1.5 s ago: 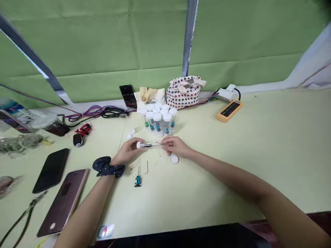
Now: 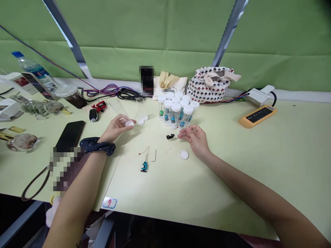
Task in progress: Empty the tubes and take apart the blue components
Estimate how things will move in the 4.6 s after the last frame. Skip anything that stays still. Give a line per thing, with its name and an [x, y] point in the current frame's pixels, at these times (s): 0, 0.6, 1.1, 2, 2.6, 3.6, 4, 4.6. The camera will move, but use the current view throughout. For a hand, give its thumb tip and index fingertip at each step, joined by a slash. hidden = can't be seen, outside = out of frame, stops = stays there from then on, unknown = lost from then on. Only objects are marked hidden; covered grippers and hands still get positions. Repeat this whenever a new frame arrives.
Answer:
clear plastic tube: [126, 122] [127, 122] [138, 117] [138, 117] [138, 117] hidden hidden hidden
black component with wire: [170, 136] [172, 151] [175, 165] [172, 167] stops
clear plastic tube: [186, 116] [186, 116] [186, 116] [186, 116] [185, 118] [171, 135] [167, 124] [163, 131]
white tube cap: [188, 110] [188, 110] [188, 110] [188, 110] [186, 110] [193, 126] [186, 133] hidden
blue component with wire: [183, 123] [183, 123] [183, 123] [183, 123] [183, 124] [164, 135] [159, 127] [162, 131]
left hand: [133, 127]/[130, 121] [137, 128]/[131, 123] [157, 161]/[161, 145] [160, 159]/[167, 145] [169, 160]/[171, 140] [163, 129]/[162, 140] [160, 129]/[158, 130] [165, 135]/[162, 130]
right hand: [189, 128]/[189, 131] [177, 133]/[180, 135] [170, 145]/[173, 146] [167, 176]/[164, 151] [182, 114]/[185, 108] [190, 128]/[191, 123] [183, 134]/[190, 132] [186, 133]/[180, 131]

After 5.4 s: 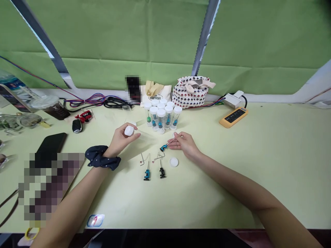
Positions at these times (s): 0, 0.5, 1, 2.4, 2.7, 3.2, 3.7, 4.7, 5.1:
blue component with wire: [163, 147] [161, 158] stops
clear plastic tube: [176, 118] [176, 118] [181, 116] [150, 137] [155, 142] [156, 144] [142, 133] [134, 128] [126, 130]
white tube cap: [178, 110] [178, 110] [185, 108] [182, 136] [182, 137] [182, 138] stops
blue component with wire: [175, 123] [175, 123] [179, 119] [145, 140] [149, 145] [152, 145] [174, 133] [175, 136] [176, 138]
clear plastic tube: hidden hidden hidden [160, 121] [160, 121] [160, 121] [160, 121] [162, 121] [178, 120]
white tube cap: hidden hidden hidden [160, 113] [160, 113] [160, 113] [160, 113] [161, 113] [181, 114]
left hand: [140, 134]/[137, 131] [140, 132]/[130, 130] [139, 132]/[128, 124] [152, 143]/[152, 136] [155, 147]/[154, 138] [155, 150]/[155, 140] [140, 140]/[139, 133] [140, 140]/[142, 133] [131, 138]/[124, 135]
right hand: [174, 131]/[177, 138] [170, 135]/[170, 132] [181, 111]/[183, 101] [175, 137]/[175, 133] [174, 138]/[171, 134] [171, 143]/[170, 146] [185, 125]/[188, 130] [155, 118]/[161, 110] [175, 117]/[177, 112]

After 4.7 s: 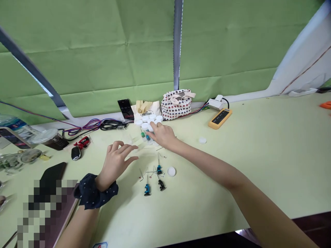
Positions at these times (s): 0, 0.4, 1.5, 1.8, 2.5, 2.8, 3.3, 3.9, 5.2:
clear plastic tube: [154, 134] [165, 131] [146, 151] [149, 154] [133, 152] [128, 148] [131, 148] hidden hidden
white tube cap: [152, 127] [167, 126] [174, 155] stops
blue component with wire: hidden hidden [141, 155] [143, 156] [155, 157] [151, 164] stops
clear plastic tube: hidden hidden hidden hidden hidden [159, 127] [159, 127] [165, 134] [145, 153]
white tube cap: hidden hidden hidden hidden hidden [158, 119] [158, 119] [169, 128] [164, 152]
blue component with wire: hidden hidden hidden hidden hidden hidden hidden [161, 139] [139, 156]
left hand: [136, 156]/[137, 149] [129, 156]/[121, 154] [147, 157]/[145, 152] [150, 161]/[145, 156] [135, 158]/[137, 154] [129, 153]/[138, 150] [138, 156]/[131, 155] [143, 154]/[135, 155] [146, 158]/[141, 153]
right hand: [147, 133]/[152, 125] [163, 130]/[164, 125] [173, 160]/[177, 152] [168, 149]/[167, 149] [167, 149]/[171, 151] [165, 157]/[168, 158] [164, 133]/[165, 122] [163, 131]/[165, 126] [162, 151]/[161, 150]

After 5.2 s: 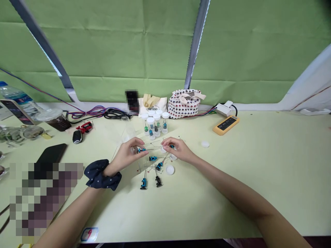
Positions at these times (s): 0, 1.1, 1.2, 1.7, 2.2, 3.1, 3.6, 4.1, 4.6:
clear plastic tube: [147, 147] [130, 142] [128, 140] [96, 144] [110, 146] hidden hidden hidden hidden
blue component with wire: [141, 149] [158, 157] [159, 157] stops
clear plastic tube: hidden [150, 128] [150, 128] [151, 129] [162, 134] [157, 154] [150, 149] stops
white tube cap: hidden [150, 120] [150, 120] [150, 120] [169, 125] [178, 145] [188, 140] [195, 139] [195, 139]
blue component with wire: hidden [151, 133] [151, 133] [151, 133] [158, 138] [154, 156] [147, 151] [149, 150] [151, 153]
left hand: [147, 152]/[143, 146] [131, 157]/[133, 154] [129, 157]/[132, 154] [104, 148]/[97, 143] unknown
right hand: [165, 148]/[164, 147] [165, 147]/[169, 149] [166, 145]/[169, 147] [150, 125]/[152, 118] [165, 127]/[166, 124] [176, 147]/[175, 147] [187, 142]/[188, 137] [170, 155]/[165, 149] [168, 155]/[165, 153]

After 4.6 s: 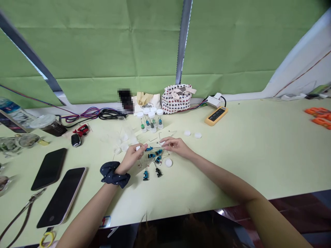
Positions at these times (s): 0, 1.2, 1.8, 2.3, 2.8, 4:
clear plastic tube: [146, 145] [138, 149] [84, 132] [100, 145] hidden hidden
blue component with wire: [149, 149] [168, 139] stops
clear plastic tube: [160, 118] [160, 118] [160, 118] [160, 120] [167, 121] [150, 146]
white tube cap: [160, 112] [160, 112] [160, 112] [160, 113] [174, 114] [166, 146]
blue component with wire: [160, 122] [160, 122] [160, 122] [160, 124] [164, 124] [143, 148]
left hand: [147, 145]/[143, 153] [142, 150]/[139, 145] [95, 138]/[79, 132] [109, 147]/[104, 144] [86, 139]/[73, 131] [151, 149]/[150, 144]
right hand: [165, 149]/[162, 147] [171, 137]/[171, 141] [171, 130]/[172, 124] [159, 118]/[160, 111] [170, 116]/[170, 113] [166, 146]/[164, 141]

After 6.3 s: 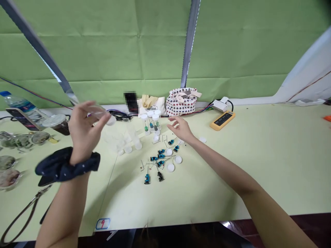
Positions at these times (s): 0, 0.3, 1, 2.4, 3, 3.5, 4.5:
clear plastic tube: [101, 115] [108, 111] hidden hidden hidden hidden hidden
clear plastic tube: [145, 125] [145, 125] [153, 112] [159, 155] [140, 148] [130, 110] [136, 115]
white tube cap: [144, 116] [144, 116] [157, 103] hidden hidden hidden hidden
green component with wire: [146, 129] [146, 129] [151, 117] [161, 155] [162, 142] [164, 149] [164, 149]
left hand: [112, 116]/[95, 103] [115, 112]/[112, 107] [106, 113]/[104, 101] [159, 156]/[155, 162] [146, 149]/[143, 154] [141, 118]/[141, 113] [139, 119]/[142, 110]
right hand: [169, 126]/[168, 120] [149, 120]/[147, 109] [153, 107]/[156, 103] [167, 157]/[161, 152] [176, 137]/[175, 140] [172, 137]/[175, 139] [158, 121]/[156, 110]

